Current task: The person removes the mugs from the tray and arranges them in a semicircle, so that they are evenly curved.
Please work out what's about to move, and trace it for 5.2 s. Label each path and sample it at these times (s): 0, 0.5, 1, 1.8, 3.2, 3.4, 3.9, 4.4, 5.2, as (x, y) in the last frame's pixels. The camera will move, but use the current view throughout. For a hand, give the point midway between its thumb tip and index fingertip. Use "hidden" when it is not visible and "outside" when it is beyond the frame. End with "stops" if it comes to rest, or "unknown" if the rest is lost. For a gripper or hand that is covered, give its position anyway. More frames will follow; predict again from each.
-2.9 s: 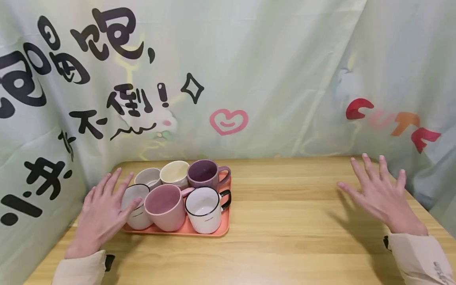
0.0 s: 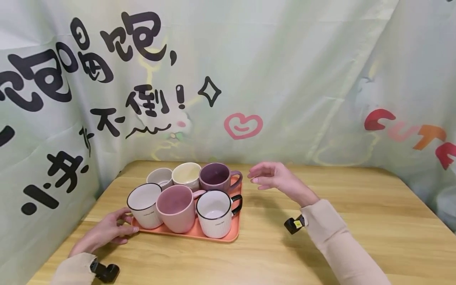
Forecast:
white mug with black rim and handle: (215, 214) (215, 214) (215, 214) (216, 214) (237, 204) (243, 206) (255, 209) (269, 211) (272, 204)
right hand: (254, 178) (245, 188) (237, 201) (237, 206) (262, 202) (267, 204) (279, 207) (292, 204) (290, 193)

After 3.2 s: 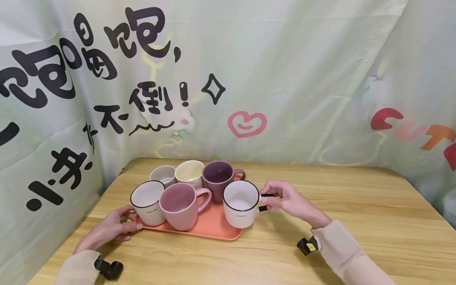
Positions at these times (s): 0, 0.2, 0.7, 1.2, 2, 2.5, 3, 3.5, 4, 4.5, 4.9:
white mug with black rim and handle: (242, 203) (247, 206) (260, 209) (274, 211) (277, 204) (280, 205) (283, 208) (281, 208) stops
right hand: (266, 201) (271, 203) (283, 206) (296, 203) (294, 192) (298, 192) (299, 193) (297, 192) (298, 165) (276, 156) (258, 158)

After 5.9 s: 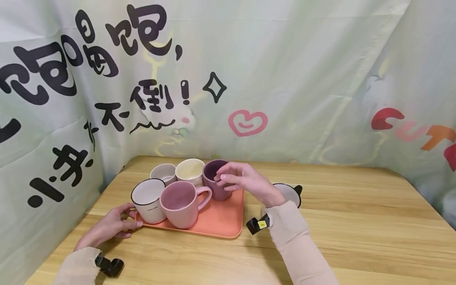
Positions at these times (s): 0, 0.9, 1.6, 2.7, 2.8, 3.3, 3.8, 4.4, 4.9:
pink mug: (180, 204) (180, 204) (180, 204) (187, 193) (191, 188) (221, 162) (252, 156) (278, 155) (287, 160)
right hand: (221, 178) (205, 193) (205, 195) (210, 188) (215, 183) (245, 159) (274, 153) (300, 155) (307, 159)

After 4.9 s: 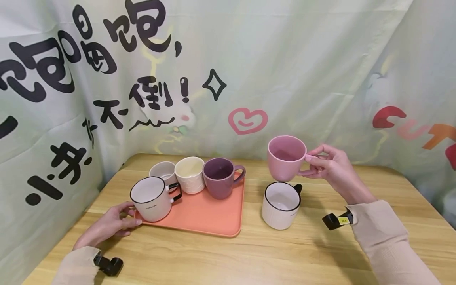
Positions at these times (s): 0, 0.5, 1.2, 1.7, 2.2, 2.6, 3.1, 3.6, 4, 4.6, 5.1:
pink mug: (287, 158) (288, 164) (288, 174) (282, 177) stops
right hand: (308, 158) (311, 164) (310, 178) (304, 179) (307, 178) (316, 148) (286, 135) (259, 134) (241, 138) (222, 144) (210, 154)

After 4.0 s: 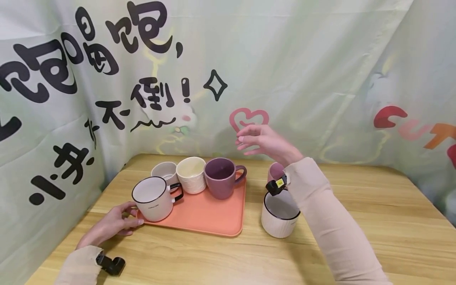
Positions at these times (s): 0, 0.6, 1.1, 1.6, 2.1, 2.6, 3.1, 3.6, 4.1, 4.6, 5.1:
right hand: (242, 138) (223, 144) (211, 154) (198, 158) (188, 169) (180, 178) (178, 186) (175, 195) (170, 197) (176, 196) (178, 194)

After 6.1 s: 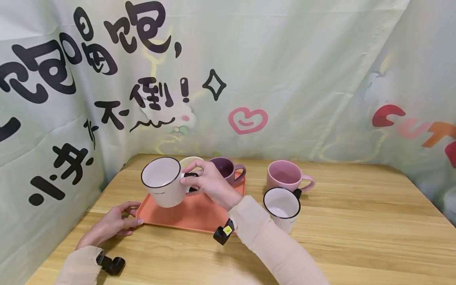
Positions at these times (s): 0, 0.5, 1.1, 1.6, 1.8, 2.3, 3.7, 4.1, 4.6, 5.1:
white mug with black rim and handle: (164, 182) (178, 166) (195, 157) (215, 152) (222, 150) (242, 146) (279, 146) (285, 147) (298, 147) (310, 145)
right hand: (184, 178) (198, 164) (215, 155) (237, 149) (245, 148) (265, 145) (301, 146) (308, 148) (319, 148) (332, 148)

